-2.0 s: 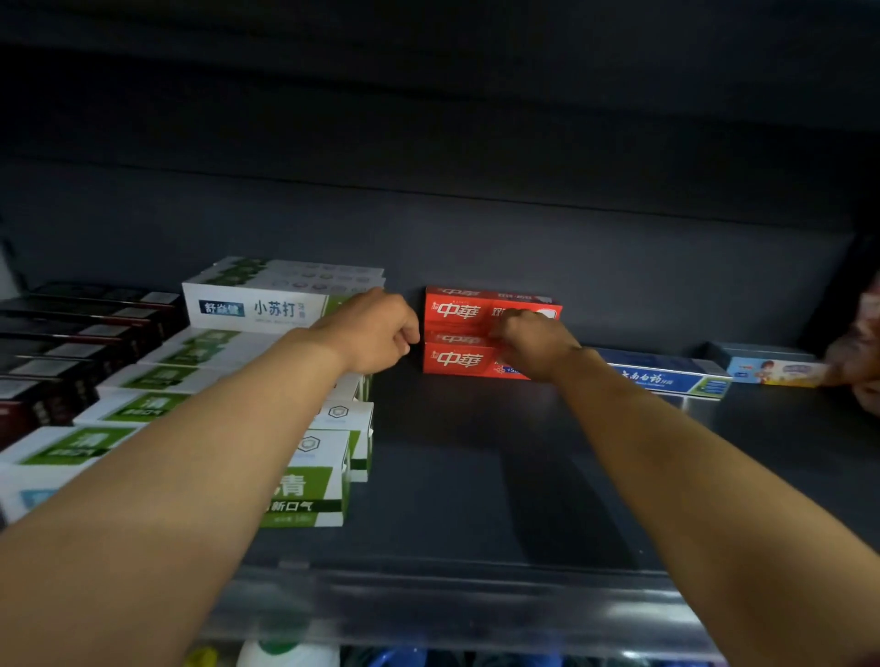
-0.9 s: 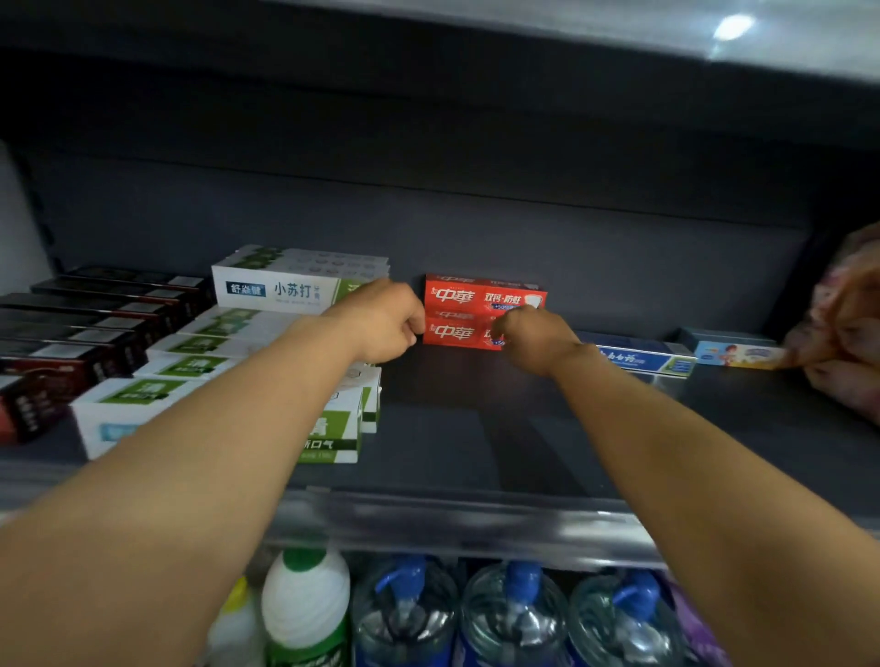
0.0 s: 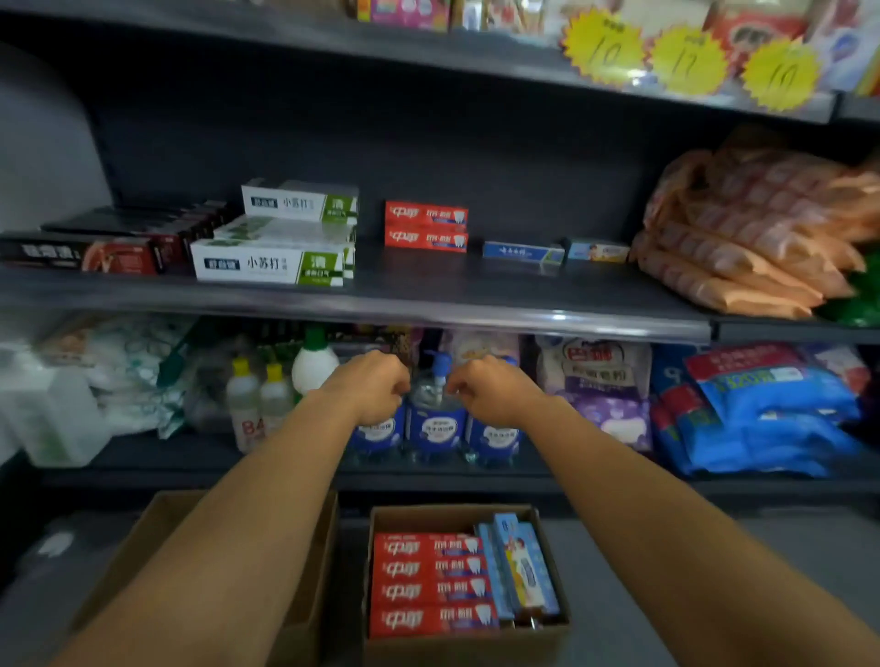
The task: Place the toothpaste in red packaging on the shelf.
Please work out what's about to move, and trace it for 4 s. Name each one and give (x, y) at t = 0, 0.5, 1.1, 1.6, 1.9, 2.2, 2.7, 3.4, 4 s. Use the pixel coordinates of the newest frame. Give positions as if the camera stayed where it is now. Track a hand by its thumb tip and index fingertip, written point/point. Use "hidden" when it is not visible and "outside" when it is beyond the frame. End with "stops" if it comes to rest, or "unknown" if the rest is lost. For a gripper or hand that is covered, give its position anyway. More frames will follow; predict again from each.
red toothpaste box: (428, 546) (428, 546) (428, 546) (430, 542) (431, 541) (428, 510) (437, 510) (443, 505) (467, 416)
red toothpaste box: (429, 567) (429, 567) (429, 567) (429, 567) (429, 567) (429, 567) (433, 564) (436, 549) (449, 457)
left hand: (394, 397)/(404, 392) (421, 530)/(429, 527) (394, 548)/(397, 557) (396, 545)/(401, 550) (404, 556)/(410, 554) (418, 572)/(424, 556) (419, 567)/(420, 545) (423, 558)/(427, 535) (419, 460)/(425, 430)
right hand: (472, 389)/(450, 390) (472, 523)/(467, 525) (438, 551)/(437, 545) (435, 558)/(425, 542) (440, 553)/(432, 542) (444, 526)/(441, 510) (452, 521)/(450, 507) (457, 513)/(455, 494) (494, 425)/(490, 412)

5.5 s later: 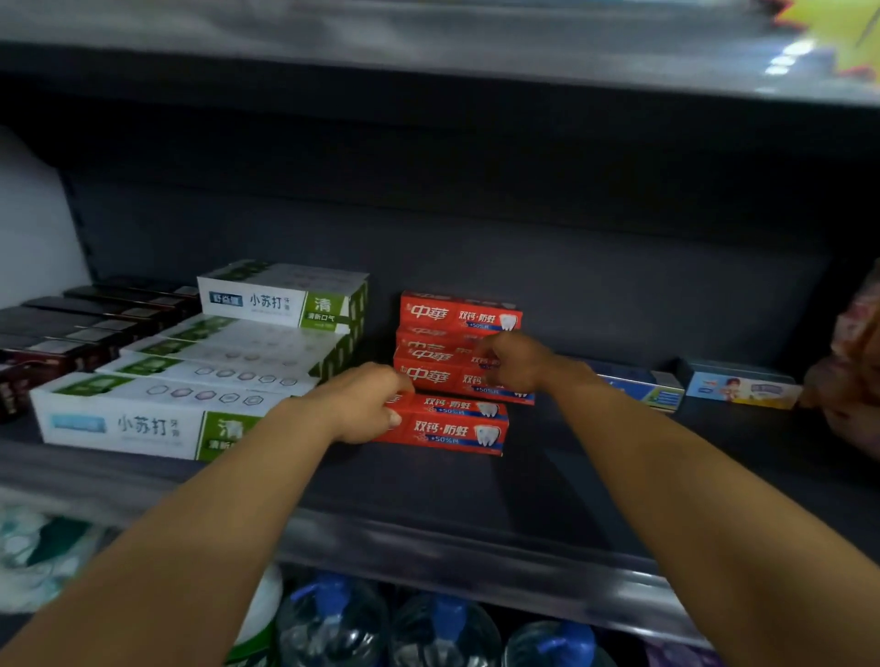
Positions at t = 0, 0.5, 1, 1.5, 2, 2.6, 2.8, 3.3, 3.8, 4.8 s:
red toothpaste box: (465, 375) (454, 362) (454, 359) (456, 348) stops
red toothpaste box: (439, 424) (434, 408) (437, 399) (466, 384) (464, 375) (451, 372) stops
left hand: (404, 418)/(420, 393) (399, 401)/(415, 376) (405, 391)/(420, 365) (436, 373)/(452, 350) (433, 362)/(448, 339) (429, 423)/(447, 414) (419, 477)/(442, 467) outside outside outside
right hand: (484, 378)/(472, 357) (471, 360)/(466, 342) (474, 360)/(470, 345) (519, 346)/(517, 342) (529, 354)/(526, 354) (557, 408)/(539, 406) (583, 466)/(550, 463) outside outside outside

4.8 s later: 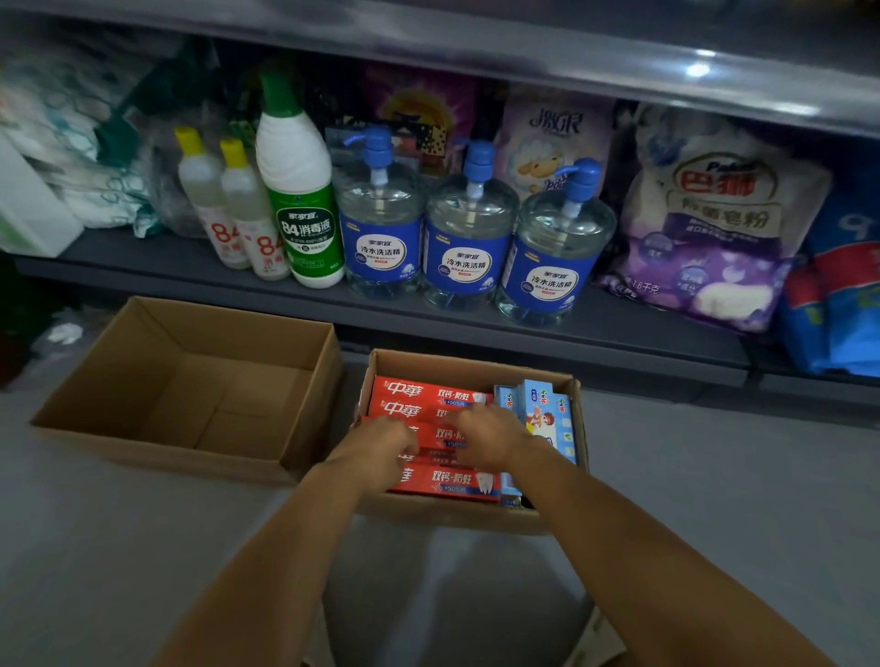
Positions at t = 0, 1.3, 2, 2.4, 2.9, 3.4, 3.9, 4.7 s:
red toothpaste box: (429, 443) (446, 386) (521, 187) outside outside outside outside outside
red toothpaste box: (429, 480) (435, 462) (485, 307) outside outside outside outside outside
left hand: (409, 465)/(419, 447) (418, 469)/(427, 436) (405, 320)/(434, 257) (388, 33)/outside outside outside outside outside
right hand: (452, 453)/(438, 415) (474, 407)/(474, 383) (588, 221)/(579, 199) outside outside outside outside outside

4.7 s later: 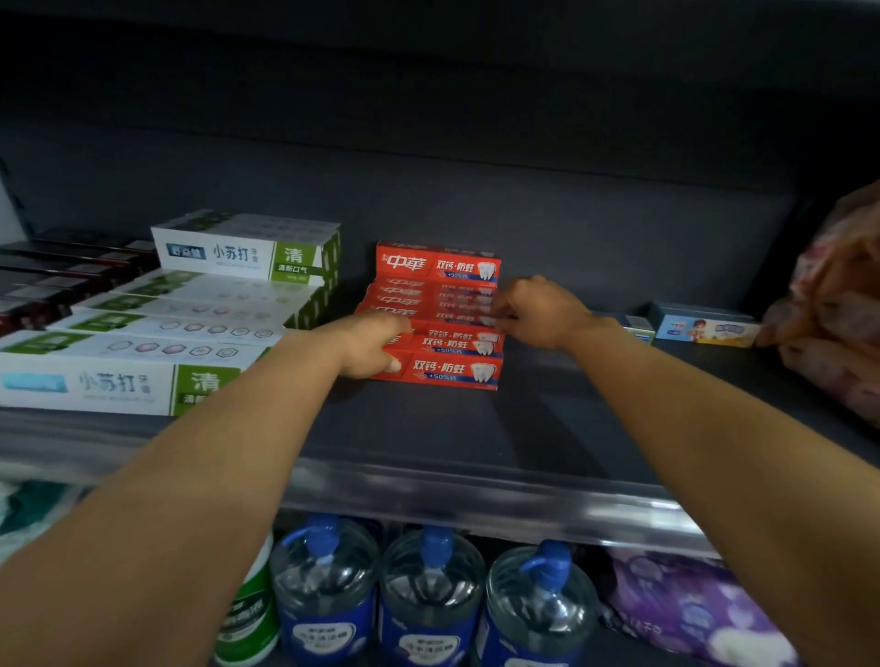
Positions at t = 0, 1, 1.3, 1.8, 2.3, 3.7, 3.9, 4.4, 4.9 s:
left hand: (401, 364)/(415, 329) (411, 351)/(423, 308) (417, 397)/(434, 372) outside outside outside outside outside outside
right hand: (491, 326)/(489, 317) (532, 346)/(520, 347) (550, 374)/(534, 373) outside outside outside outside outside outside

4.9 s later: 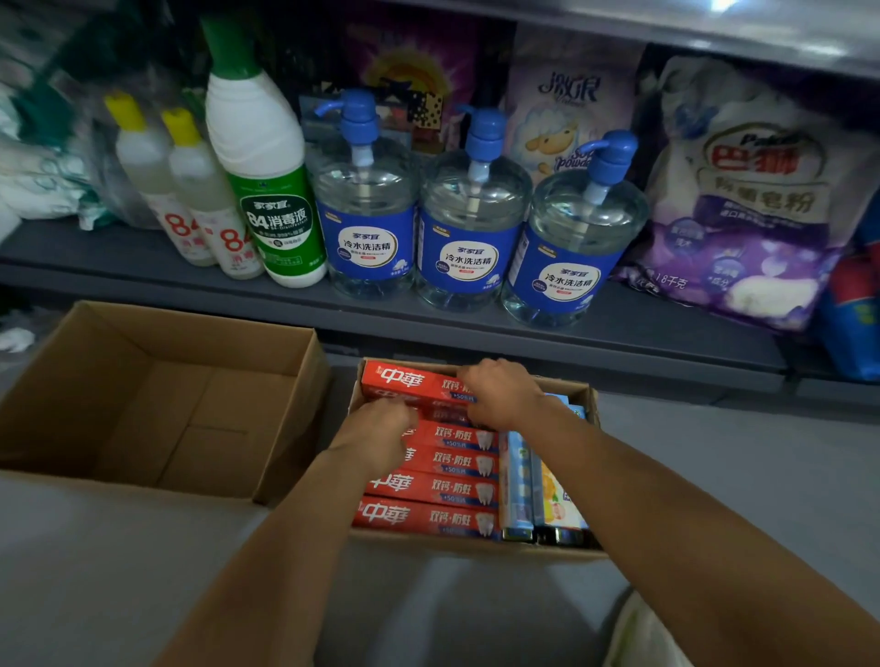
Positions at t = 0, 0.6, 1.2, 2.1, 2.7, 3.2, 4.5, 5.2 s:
red toothpaste box: (429, 385) (433, 363) (440, 356) (515, 224) outside outside outside outside
red toothpaste box: (429, 435) (431, 433) (432, 422) (461, 375) outside outside outside outside
left hand: (408, 440)/(421, 422) (420, 431)/(430, 413) (415, 426)/(425, 399) (381, 352)/(416, 301) outside outside outside outside
right hand: (467, 402)/(463, 377) (470, 387)/(472, 361) (475, 382)/(479, 355) (595, 276)/(598, 233) outside outside outside outside

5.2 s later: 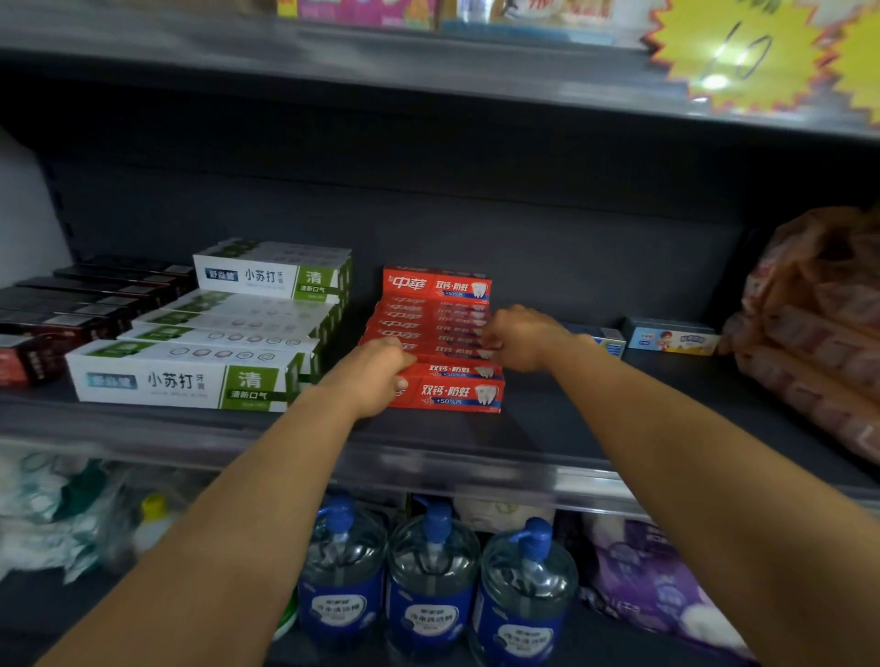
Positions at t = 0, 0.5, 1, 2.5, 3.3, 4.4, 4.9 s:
left hand: (405, 378)/(416, 355) (406, 369)/(416, 346) (407, 425)/(419, 408) outside outside outside outside
right hand: (486, 354)/(483, 343) (510, 347)/(499, 332) (526, 403)/(512, 394) outside outside outside outside

